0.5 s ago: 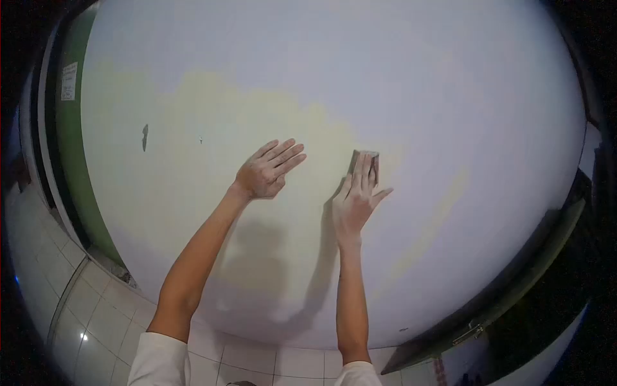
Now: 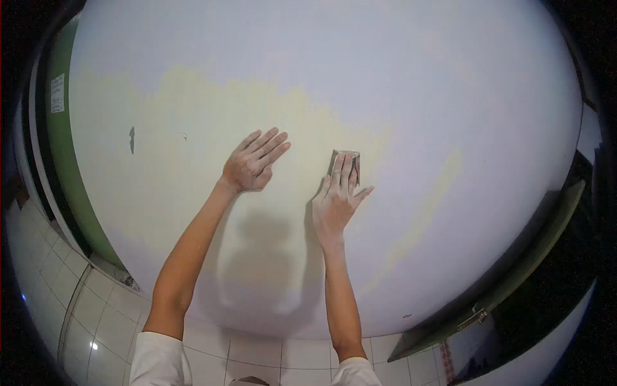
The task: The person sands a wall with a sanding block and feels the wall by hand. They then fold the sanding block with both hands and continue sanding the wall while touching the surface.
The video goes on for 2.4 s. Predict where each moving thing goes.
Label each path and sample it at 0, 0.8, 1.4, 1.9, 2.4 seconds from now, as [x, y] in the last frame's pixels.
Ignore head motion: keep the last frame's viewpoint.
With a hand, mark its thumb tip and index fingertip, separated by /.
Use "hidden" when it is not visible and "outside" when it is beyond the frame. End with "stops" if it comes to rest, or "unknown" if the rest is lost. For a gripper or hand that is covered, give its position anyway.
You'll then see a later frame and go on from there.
folded sandpaper sanding block: [345, 167] [348, 162] [351, 145] [342, 167] [365, 149]
right hand: [330, 176]/[343, 152] [332, 171]/[347, 148] [335, 157]/[350, 133] [328, 176]/[343, 153] [349, 158]/[363, 135]

